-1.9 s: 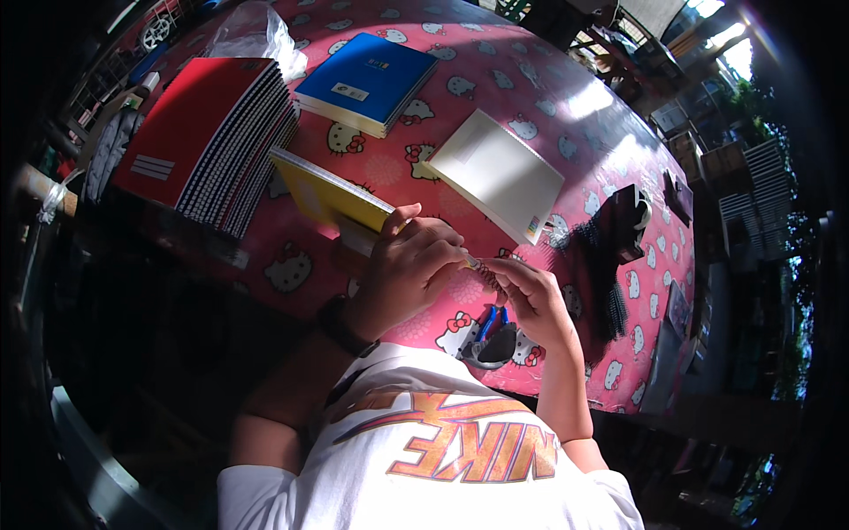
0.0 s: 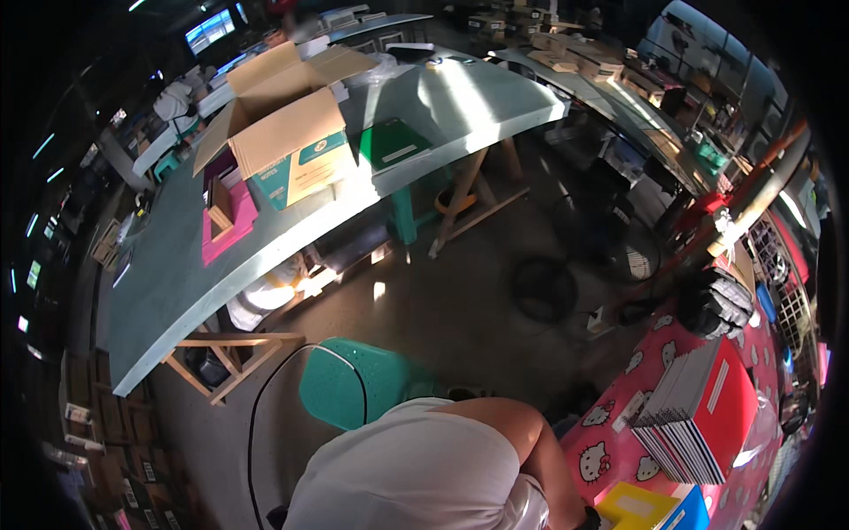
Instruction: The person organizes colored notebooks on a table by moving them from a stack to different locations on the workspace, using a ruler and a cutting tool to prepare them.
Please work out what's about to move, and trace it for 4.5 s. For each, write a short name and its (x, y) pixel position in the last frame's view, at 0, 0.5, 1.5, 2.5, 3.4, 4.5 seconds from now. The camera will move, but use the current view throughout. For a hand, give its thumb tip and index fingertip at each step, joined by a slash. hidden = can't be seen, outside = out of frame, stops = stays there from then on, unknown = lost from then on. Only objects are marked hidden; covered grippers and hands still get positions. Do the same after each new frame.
yellow spiral notebook: (634, 506) (636, 503) (636, 515) (624, 527) outside outside
right hand: (595, 464)/(610, 453) (589, 446)/(601, 435) (603, 471)/(610, 465) outside outside outside

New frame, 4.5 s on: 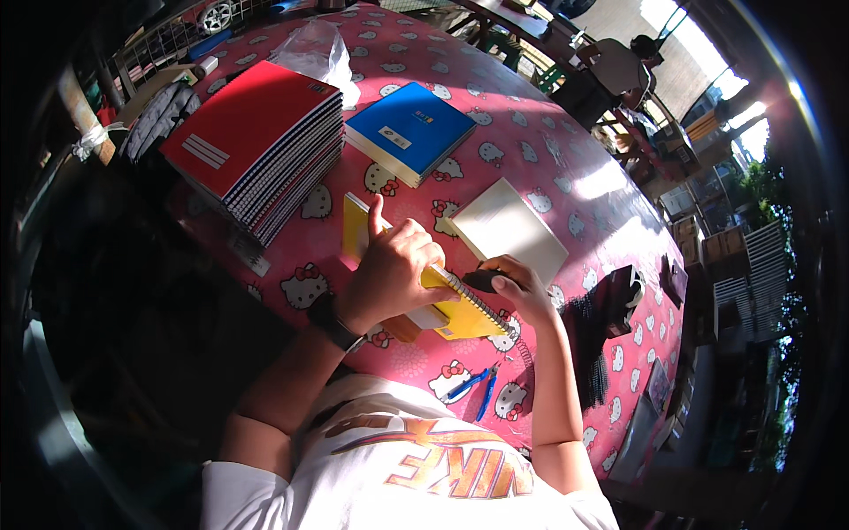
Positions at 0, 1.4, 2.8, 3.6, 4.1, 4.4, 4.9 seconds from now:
yellow spiral notebook: (435, 285) (411, 276) (433, 287) (417, 288) (419, 279) (429, 239) (432, 256)
black rubber strip tool: (486, 280) (445, 271) (437, 224) (487, 276) (527, 360) (543, 364) (543, 364)
wooden slotted stand: (413, 321) (413, 321) (413, 321) (413, 321) (401, 305) (418, 288) (412, 293)
black spiral binding coil: (497, 321) (470, 340) (453, 289) (435, 289) (443, 270) (433, 220) (455, 234)
left hand: (456, 294)/(435, 265) (392, 242)/(378, 191) (374, 219)/(377, 194) (370, 267)/(371, 240) (368, 287)/(363, 263) (390, 293)/(376, 274) (381, 273)/(373, 262)
right hand: (496, 287)/(485, 276) (473, 271)/(441, 250) (460, 221)/(422, 204) (472, 286)/(493, 261) (502, 364)/(534, 351) (448, 382)/(489, 358) (463, 403)/(497, 371)

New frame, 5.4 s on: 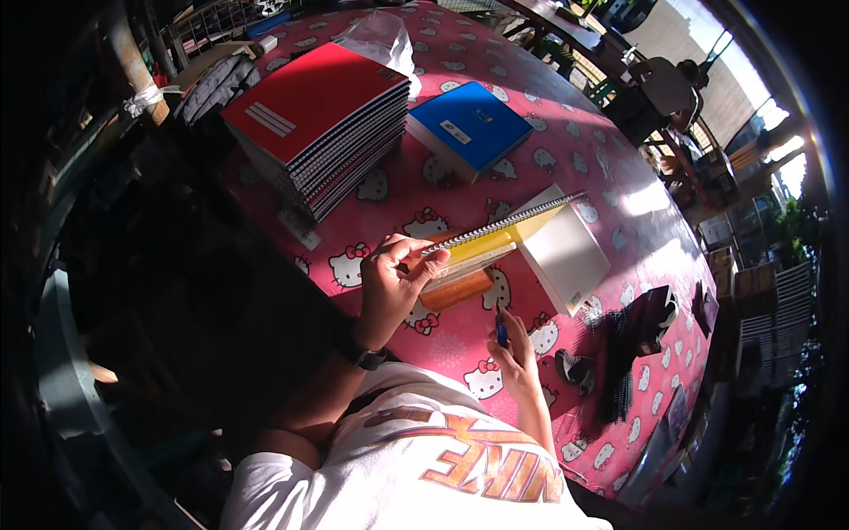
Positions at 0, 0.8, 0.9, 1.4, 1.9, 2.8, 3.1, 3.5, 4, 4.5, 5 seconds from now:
yellow spiral notebook: (480, 242) (489, 239) (490, 239) (470, 239) (270, 100) (288, 96) (302, 93) (317, 98) stops
white-covered notebook: (564, 252) (564, 252) (564, 252) (564, 252) (564, 252) (564, 252) (564, 252) (566, 243) (507, 273) (565, 259) (533, 273)
blue-handled cutting pliers: (501, 330) (453, 291) (455, 292) (500, 304) (514, 349) (517, 359) stops
wooden slotted stand: (460, 280) (460, 280) (460, 280) (460, 280) (460, 280) (460, 280) (460, 280) (469, 286) (446, 301) stops
black spiral binding coil: (501, 223) (499, 222) (501, 222) (499, 221) (316, 33) hidden hidden hidden hidden hidden hidden
left hand: (441, 256)/(432, 243) (427, 261)/(426, 245) (429, 261)/(426, 247) (431, 261)/(427, 252) (145, 8)/(153, 10) (394, 90)/(381, 71) (416, 105)/(404, 69) (463, 278)/(492, 261) (458, 215)/(464, 235) (506, 251)/(532, 225) (451, 224)/(465, 205)
right hand: (493, 343)/(498, 311) (455, 302)/(463, 270) (458, 304)/(463, 275) (486, 319)/(497, 292) (507, 347)/(519, 326) (514, 323)/(522, 303) (540, 280)/(546, 266) (549, 273)/(551, 264) (508, 337)/(507, 308) (544, 333)/(582, 314) (521, 347)/(526, 340)

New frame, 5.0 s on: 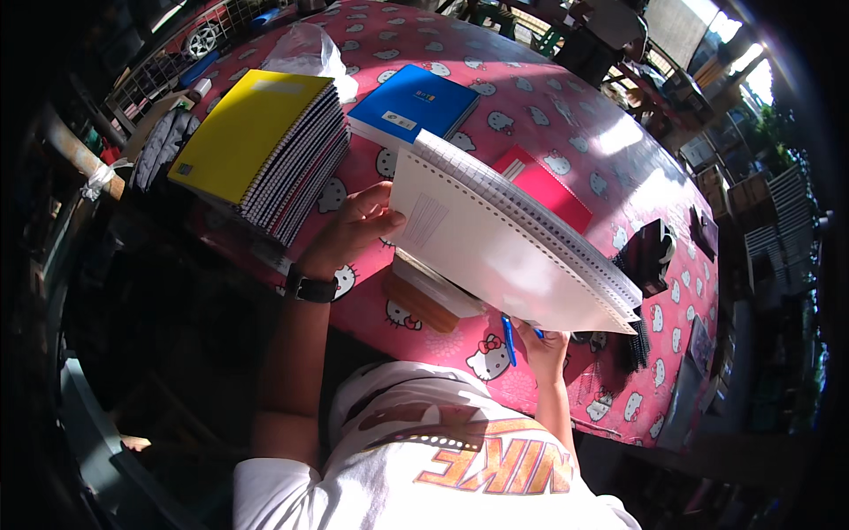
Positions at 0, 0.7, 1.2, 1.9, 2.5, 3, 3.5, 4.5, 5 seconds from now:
white-covered notebook: (504, 245) (505, 255) (475, 256) (455, 255) (414, 257) (426, 265) (438, 252) (434, 244) (431, 244)
black spiral binding coil: hidden hidden hidden hidden hidden hidden (596, 347) (553, 308) (549, 313)
left hand: (405, 218)/(416, 195) (406, 220)/(417, 201) (386, 228)/(391, 216) (249, 197)/(235, 184) (325, 193)/(337, 181) (346, 183)/(358, 173) (506, 302)/(489, 223) (516, 318)/(536, 283) (513, 306)/(519, 299)
right hand: (517, 320)/(520, 312) (516, 327)/(523, 315) (497, 322)/(499, 317) (479, 317)/(480, 303) (476, 319)/(475, 291) (595, 316)/(600, 311) (601, 314)/(605, 283) (548, 322)/(543, 301) (537, 314)/(545, 302)

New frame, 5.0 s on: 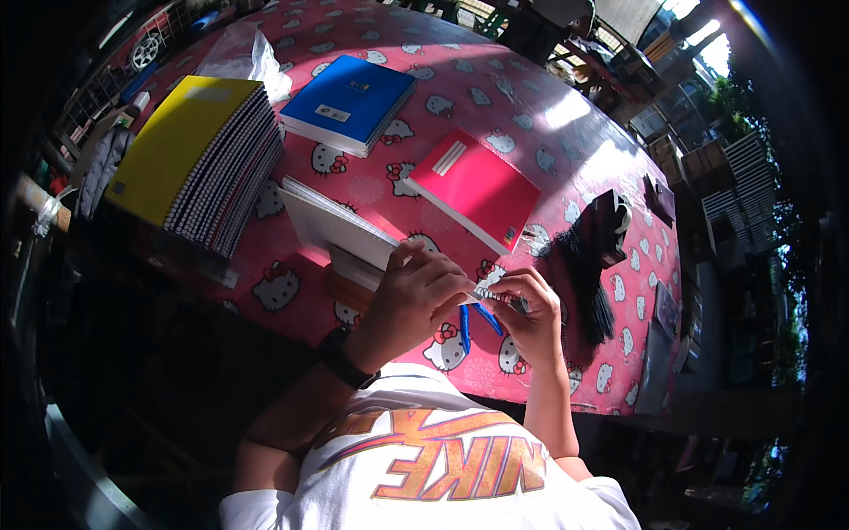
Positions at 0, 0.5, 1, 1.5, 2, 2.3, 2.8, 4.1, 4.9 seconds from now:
black rubber strip tool: (550, 304) (550, 304) (550, 304) (550, 304) (550, 304) (526, 302) (492, 292) (477, 290) (476, 288)
black spiral binding coil: (501, 297) (500, 300) (508, 311) (514, 315) (499, 333) (501, 343) (505, 332) (513, 320) (516, 338)
left hand: (462, 294)/(466, 286) (461, 301)/(465, 290) (463, 297)/(468, 289) (459, 300)/(467, 287) (463, 316)/(470, 306) (462, 321)/(468, 312) (464, 314)/(464, 303) (461, 309)/(466, 292) (463, 312)/(459, 295)
right hand: (489, 300)/(496, 286) (481, 307)/(490, 292) (488, 315)/(488, 300) (482, 315)/(489, 294) (499, 302)/(495, 303) (502, 309)/(520, 275) (486, 304)/(495, 277) (503, 292)/(454, 273) (501, 299)/(459, 272)

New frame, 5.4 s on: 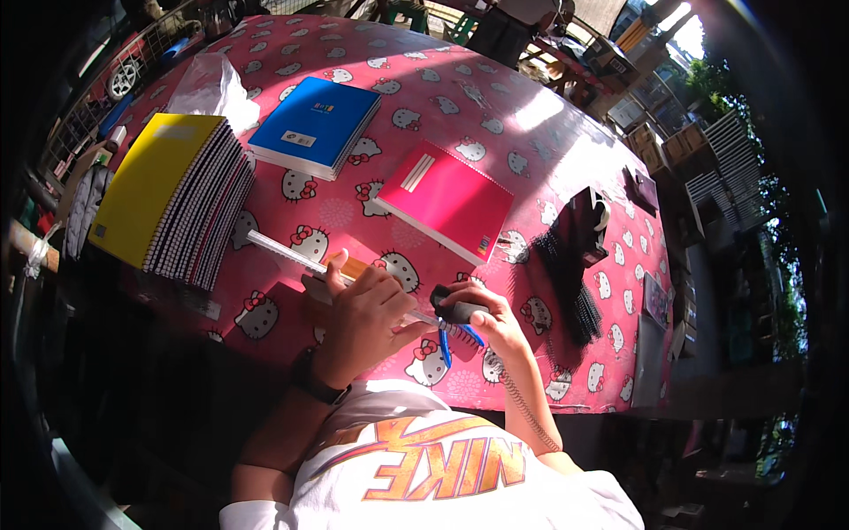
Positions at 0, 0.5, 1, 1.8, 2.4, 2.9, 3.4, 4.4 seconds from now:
white-covered notebook: (332, 276) (328, 274) (341, 280) (358, 293) (348, 294) (356, 283) (371, 292) (370, 293)
black rubber strip tool: (458, 306) (447, 288) (435, 273) (414, 256) (376, 277) (367, 267) (372, 268) (350, 253)
black spiral binding coil: (504, 378) (490, 347) (478, 321) (460, 319) (442, 321) (429, 315) (429, 315) (403, 300)
left hand: (429, 327)/(408, 311) (426, 321)/(405, 300) (409, 308)/(392, 276) (394, 300)/(365, 235) (377, 294)/(335, 220) (303, 258)/(288, 222) (319, 262)/(305, 228) (318, 256)/(300, 221)
right hand: (486, 324)/(451, 304) (476, 316)/(449, 291) (443, 298)/(438, 269) (415, 278)/(408, 252) (397, 275)/(375, 255) (385, 260)/(364, 244) (392, 267)/(369, 263) (376, 246)/(359, 240)

